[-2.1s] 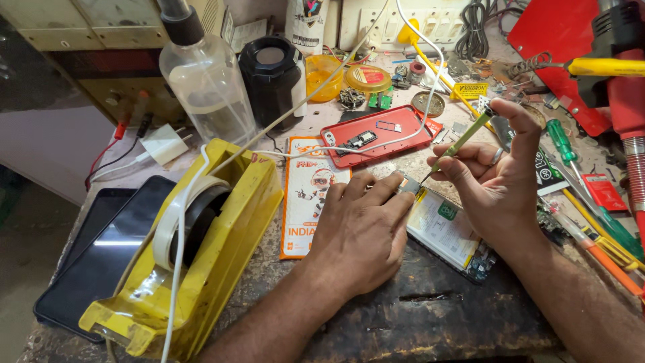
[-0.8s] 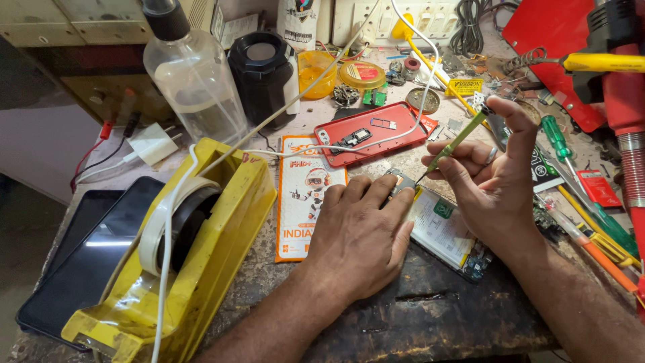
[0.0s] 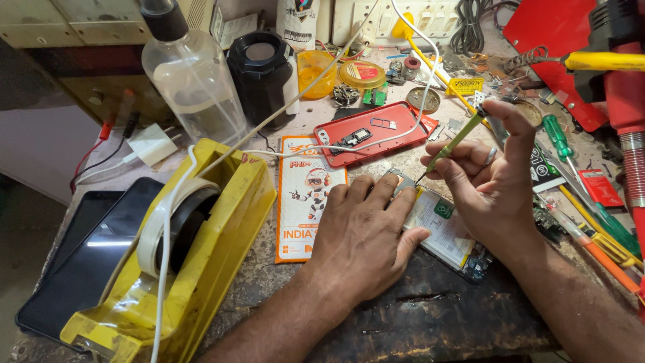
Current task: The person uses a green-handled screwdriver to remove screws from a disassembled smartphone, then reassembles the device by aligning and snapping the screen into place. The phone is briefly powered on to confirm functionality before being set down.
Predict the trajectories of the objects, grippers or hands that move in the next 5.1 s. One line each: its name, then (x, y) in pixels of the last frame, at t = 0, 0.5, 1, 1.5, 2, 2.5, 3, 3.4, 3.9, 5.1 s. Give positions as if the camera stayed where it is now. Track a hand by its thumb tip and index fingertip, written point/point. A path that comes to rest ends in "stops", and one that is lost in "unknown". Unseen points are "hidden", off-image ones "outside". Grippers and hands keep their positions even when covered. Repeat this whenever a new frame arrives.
green-handled precision screwdriver: (453, 142) (445, 147) (441, 150) (447, 143) (448, 144) (438, 147) (433, 145) (376, 124) (392, 116) (367, 122)
left hand: (427, 234)/(410, 188) (423, 231)/(410, 189) (381, 197)/(380, 165) (364, 201)/(374, 172) (356, 200)/(360, 157) (350, 206)/(356, 162) (309, 135)/(299, 106) (211, 123)/(246, 81) (217, 121)/(256, 87) (293, 124)/(299, 101)
right hand: (441, 164)/(483, 110) (431, 168)/(467, 120) (425, 157)/(460, 122) (427, 160)/(472, 118) (435, 159)/(474, 124) (428, 168)/(457, 122) (423, 167)/(451, 117) (369, 150)/(393, 86) (380, 136)/(410, 80) (358, 144)/(383, 88)

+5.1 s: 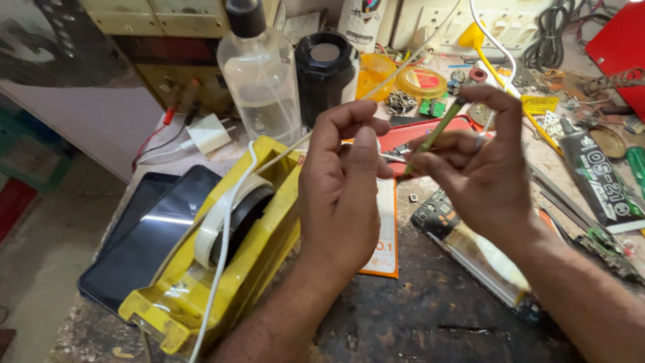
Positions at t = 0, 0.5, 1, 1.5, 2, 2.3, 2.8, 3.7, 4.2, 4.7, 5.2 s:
green-handled precision screwdriver: (433, 136) (482, 147) (485, 148) (485, 148) (487, 147) (488, 148) (488, 149) (485, 149) (492, 147) (507, 146) (520, 137)
left hand: (368, 134)/(374, 109) (402, 190)/(413, 161) (402, 191)/(412, 157) (401, 192)/(410, 156) (398, 191)/(404, 153) (400, 193)/(407, 155) (397, 191)/(402, 154) (400, 196)/(408, 155) (448, 217)/(442, 205) (441, 217)/(437, 207) (464, 311)/(465, 303)
right hand: (419, 159)/(459, 103) (469, 169)/(510, 114) (472, 168)/(512, 113) (471, 169)/(512, 114) (474, 169)/(516, 113) (469, 168)/(514, 110) (470, 167)/(514, 110) (468, 167)/(511, 113) (477, 165)/(529, 102) (487, 161)/(552, 102) (498, 150)/(570, 99)

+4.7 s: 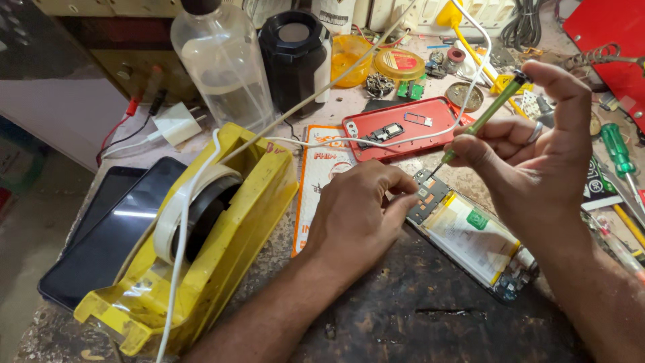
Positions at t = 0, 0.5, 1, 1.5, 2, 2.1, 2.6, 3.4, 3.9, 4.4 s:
green-handled precision screwdriver: (479, 123) (492, 114) (510, 111) (515, 117) (507, 120) (503, 124) (495, 124) (489, 127) (475, 132) (475, 128)
left hand: (414, 200)/(410, 190) (438, 294)/(439, 286) (436, 188)/(426, 172) (418, 164)/(426, 154) (418, 166)/(428, 153) (418, 165)/(428, 153) (418, 170)/(425, 151) (425, 188)/(418, 142) (427, 182)/(424, 142) (431, 182)/(421, 143)
right hand: (460, 140)/(523, 75) (471, 128)/(541, 71) (491, 126)/(570, 63) (489, 139)/(592, 69) (478, 144)/(580, 73) (476, 146)/(581, 75) (467, 145)/(568, 76) (466, 150)/(552, 71) (458, 158)/(524, 93) (459, 152)/(524, 91)

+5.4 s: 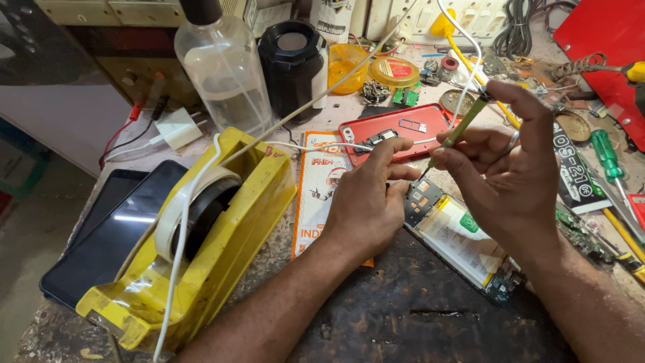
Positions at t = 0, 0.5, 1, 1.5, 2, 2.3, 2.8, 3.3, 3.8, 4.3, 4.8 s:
left hand: (403, 184)/(407, 145) (420, 198)/(408, 149) (420, 191)/(407, 141) (421, 191)/(406, 143) (420, 190)/(407, 138) (419, 191)/(404, 138) (418, 191)/(404, 142) (417, 190)/(403, 140) (419, 193)/(401, 138) (420, 191)/(403, 138) (397, 190)/(407, 137)
right hand: (440, 153)/(488, 92) (440, 159)/(491, 98) (448, 150)/(511, 86) (454, 154)/(516, 91) (444, 160)/(498, 107) (442, 165)/(502, 105) (441, 169)/(498, 108) (439, 166)/(493, 112) (441, 161)/(502, 107) (439, 165)/(498, 111) (436, 161)/(482, 106)

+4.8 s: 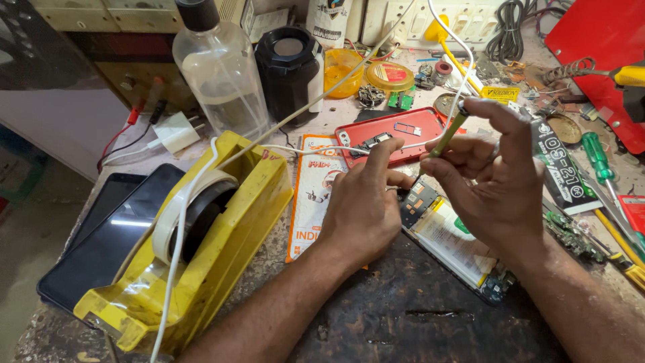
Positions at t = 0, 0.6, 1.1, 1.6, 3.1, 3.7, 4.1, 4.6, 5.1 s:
green-handled precision screwdriver: (443, 141) (443, 142) (435, 148) stops
left hand: (391, 192)/(400, 140) (386, 193)/(393, 140) (397, 201)/(391, 142) (395, 203)/(390, 143) (398, 201)/(381, 136) stops
right hand: (429, 163)/(471, 109) (426, 166)/(464, 115) (427, 171)/(457, 121) (428, 171)/(458, 121) (427, 169)/(459, 115) (428, 168)/(461, 117) (428, 171)/(457, 119) stops

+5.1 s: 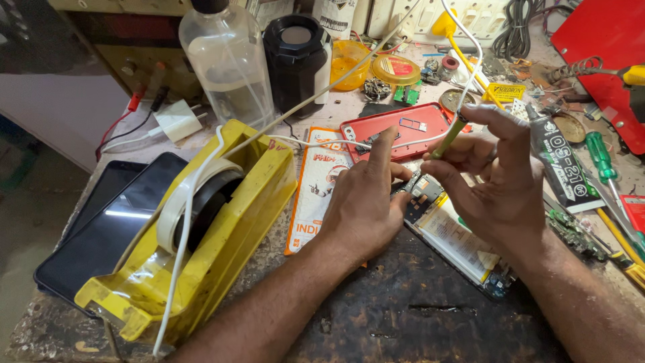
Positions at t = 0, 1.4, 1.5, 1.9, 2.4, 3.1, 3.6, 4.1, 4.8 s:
green-handled precision screwdriver: (444, 143) (447, 147) (446, 141) (450, 144) (446, 144) (445, 146) (441, 146) (479, 118) (448, 137)
left hand: (409, 197)/(393, 128) (410, 207)/(383, 131) (413, 207)/(384, 129) (410, 207)/(381, 131) (412, 208)/(385, 132) (418, 214)/(388, 133) (411, 212)/(386, 133) (387, 183)/(393, 151) (424, 220)/(417, 193)
right hand: (429, 163)/(468, 113) (420, 158)/(475, 120) (434, 153)/(475, 118) (430, 158)/(482, 115) (430, 164)/(474, 121) (431, 164)/(469, 121) (429, 168)/(465, 125) (452, 137)/(510, 85) (434, 159)/(470, 109)

